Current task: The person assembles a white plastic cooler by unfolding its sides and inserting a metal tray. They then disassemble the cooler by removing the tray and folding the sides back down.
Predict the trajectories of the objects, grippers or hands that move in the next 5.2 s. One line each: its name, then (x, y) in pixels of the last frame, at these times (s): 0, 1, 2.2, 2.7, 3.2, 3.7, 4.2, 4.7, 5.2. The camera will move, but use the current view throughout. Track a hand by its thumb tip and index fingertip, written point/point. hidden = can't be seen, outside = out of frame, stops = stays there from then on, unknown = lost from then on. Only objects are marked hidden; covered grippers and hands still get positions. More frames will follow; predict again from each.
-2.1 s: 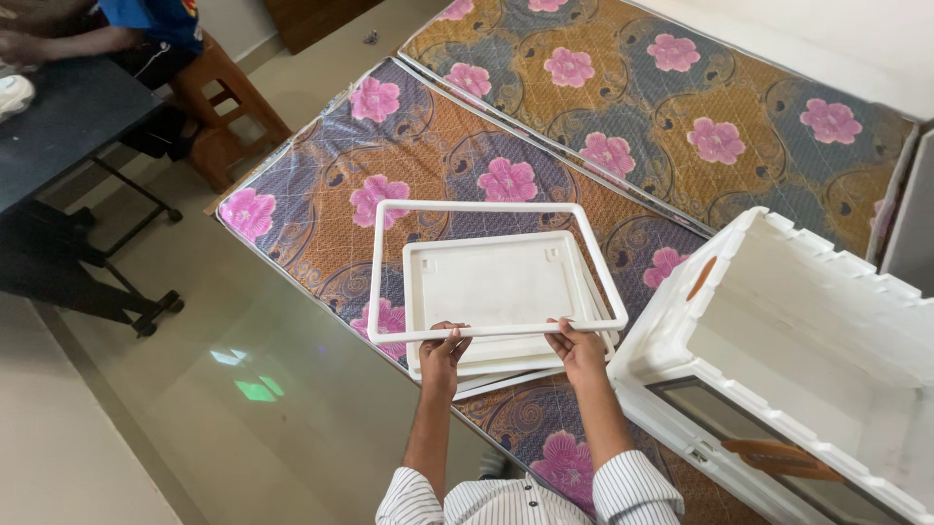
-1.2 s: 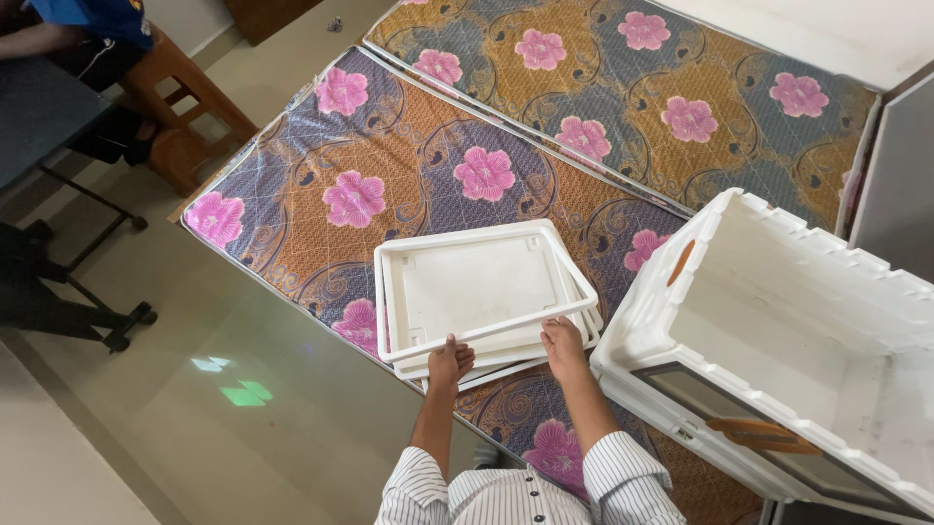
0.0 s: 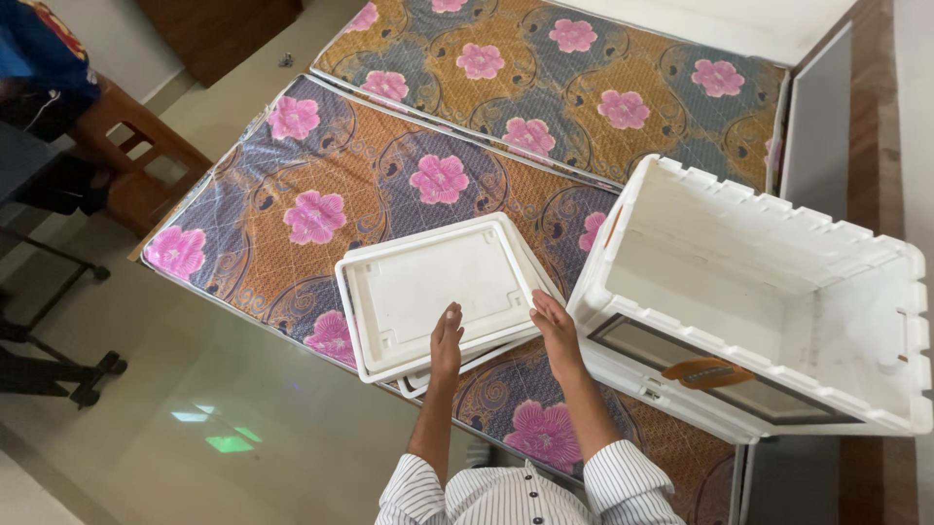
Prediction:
white folding plastic box with orange handles: (744, 303) (744, 303) (731, 314) (737, 315) (733, 322) (736, 321) (742, 311) (731, 296) (731, 302)
left hand: (451, 313)/(454, 306) (565, 321)/(580, 299) (640, 320)/(645, 295) (628, 324)/(634, 293) (638, 323)/(642, 295) (656, 317)/(656, 286) (663, 282)/(659, 253) (660, 230)/(654, 200) (655, 213)/(642, 181)
right hand: (533, 311)/(536, 291) (682, 359)/(703, 331) (884, 446)/(932, 438) (868, 442)/(897, 436) (848, 428)/(879, 417) (838, 410)/(861, 401) (837, 352)/(845, 343) (841, 297)/(855, 286) (861, 283)/(893, 274)

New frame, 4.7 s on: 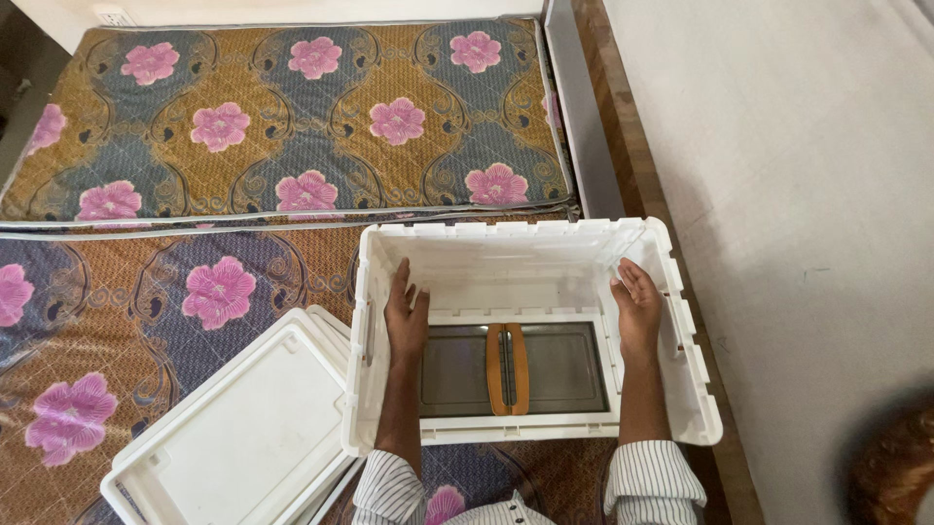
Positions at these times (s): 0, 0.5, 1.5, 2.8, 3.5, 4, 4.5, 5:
white folding plastic box with orange handles: (518, 332) (519, 343) (516, 342) (523, 372) (545, 384) (566, 382) (551, 384) (525, 369)
left hand: (423, 292)/(404, 260) (412, 274)/(382, 245) (405, 287)/(376, 258) (413, 407)/(403, 376) (473, 443)/(473, 398) (537, 441)/(530, 399) (510, 446)/(502, 402) (441, 455)/(435, 411)
right hand: (615, 283)/(624, 263) (626, 260)/(649, 238) (613, 280)/(648, 253) (628, 424)/(648, 389) (771, 511)/(721, 451) (821, 521)/(771, 466) (784, 505)/(750, 453) (702, 484)/(670, 437)

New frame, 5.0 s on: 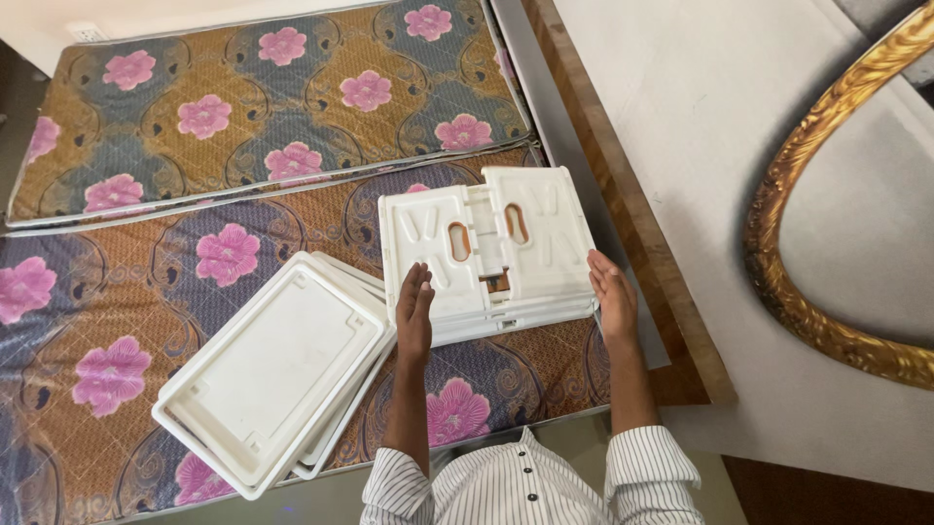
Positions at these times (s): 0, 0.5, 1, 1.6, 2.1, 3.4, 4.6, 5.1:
left hand: (425, 285)/(418, 263) (384, 300)/(378, 280) (346, 319)/(343, 300) (279, 354)/(277, 333) (209, 401)/(205, 377) (194, 406)/(192, 381) (341, 301)/(348, 272) (413, 283)/(419, 256)
right hand: (616, 266)/(596, 253) (565, 268)/(550, 256) (523, 273)/(509, 263) (446, 276)/(437, 267) (371, 286)/(361, 281) (364, 281)/(352, 272) (524, 270)/(510, 244) (591, 283)/(579, 255)

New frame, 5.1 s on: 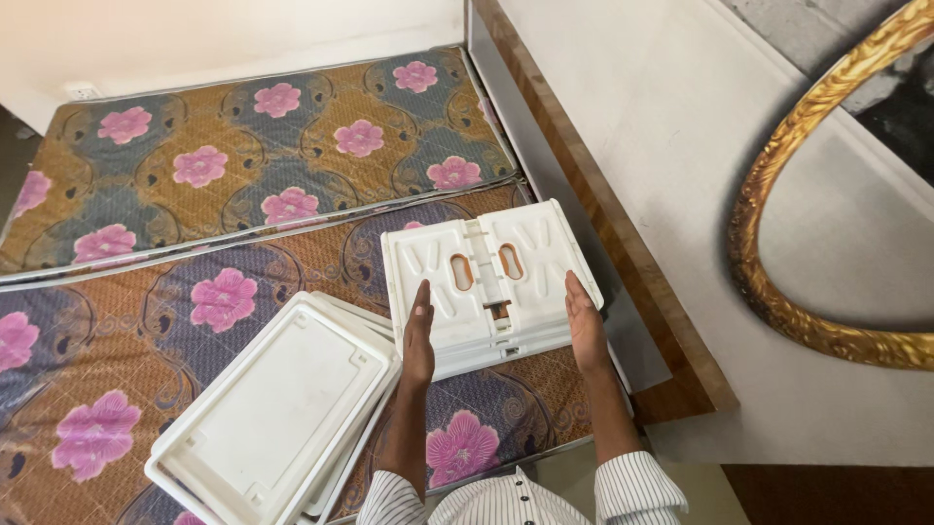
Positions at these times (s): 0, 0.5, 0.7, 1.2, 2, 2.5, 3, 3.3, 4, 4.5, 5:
left hand: (421, 307)/(423, 282) (465, 297)/(470, 276) (457, 297)/(461, 275) (429, 307)/(433, 287) (414, 322)/(410, 311) (396, 318)/(387, 312) (401, 319)/(393, 321) (409, 324)/(395, 325) (397, 320)/(382, 315) (383, 328)/(370, 314) (379, 333)/(369, 318)
right hand: (587, 298)/(573, 274) (638, 305)/(621, 282) (638, 304)/(619, 282) (595, 299)/(578, 281) (579, 295)/(570, 287) (597, 293)/(591, 291) (588, 295)/(583, 299) (591, 291)/(585, 291) (603, 290)/(597, 284) (616, 315)/(613, 305) (623, 358)/(625, 344)

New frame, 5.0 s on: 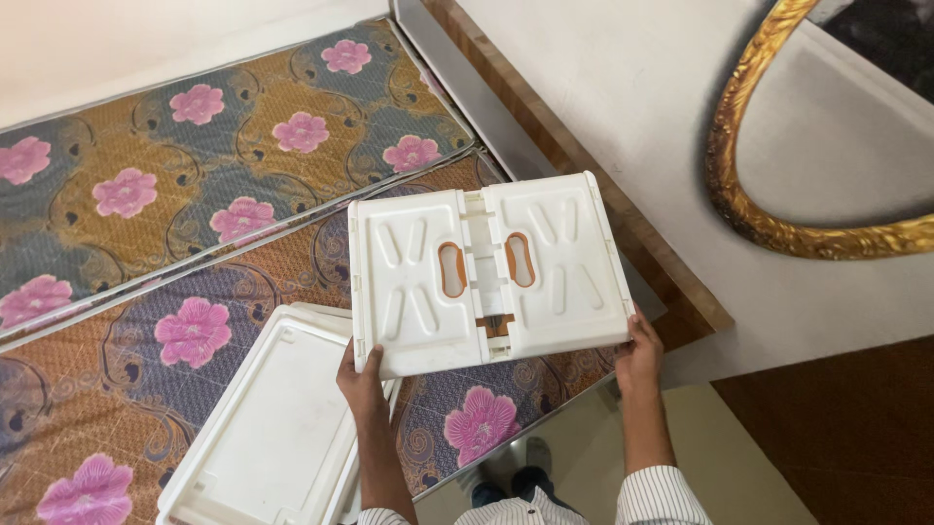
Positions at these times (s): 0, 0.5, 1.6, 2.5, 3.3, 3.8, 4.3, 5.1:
white folding plastic box with orange handles: (489, 273) (538, 290) (638, 403) (762, 480) outside outside (910, 493) (889, 475)
left hand: (380, 347)/(363, 333) (422, 355)/(408, 336) (504, 469)/(489, 440) (608, 451)/(599, 417) (699, 453)/(700, 424) (767, 458)/(760, 423) (779, 432)/(774, 400) (769, 417)/(760, 391)
right hand: (634, 319)/(631, 303) (692, 363)/(685, 345) outside/(816, 517) outside outside outside outside outside

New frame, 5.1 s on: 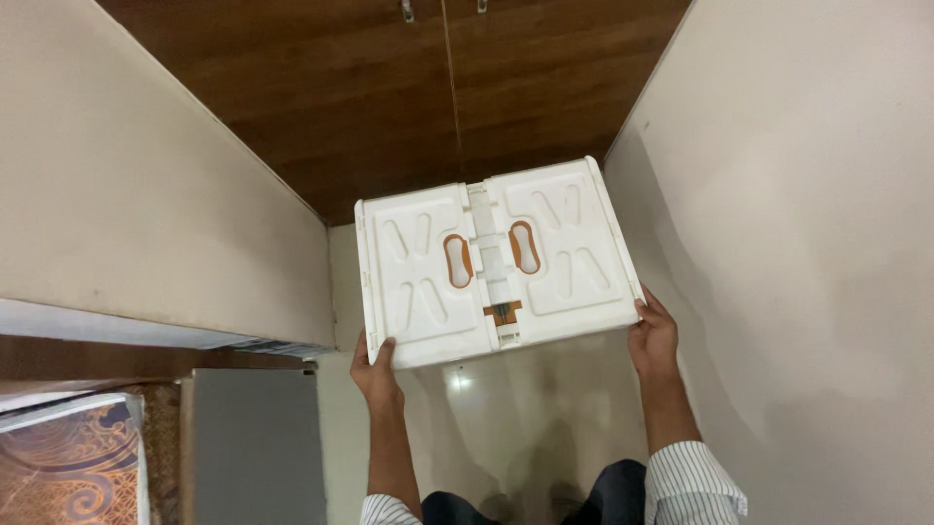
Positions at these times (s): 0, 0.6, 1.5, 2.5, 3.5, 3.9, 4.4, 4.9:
white folding plastic box with orange handles: (495, 262) (502, 269) (502, 267) (513, 245) (520, 237) (515, 234) (507, 231) (494, 231)
left hand: (392, 341)/(372, 325) (406, 339)/(392, 327) (403, 315)/(395, 308) (457, 313)/(418, 284) (468, 304)/(449, 278) (434, 293)/(417, 276) (412, 289)/(408, 284) (421, 277)/(441, 282)
right hand: (637, 303)/(633, 284) (634, 297)/(631, 280) (612, 289)/(617, 276) (565, 304)/(604, 264) (563, 287)/(585, 262) (563, 282)/(587, 258) (570, 275)/(592, 251) (577, 266)/(602, 255)

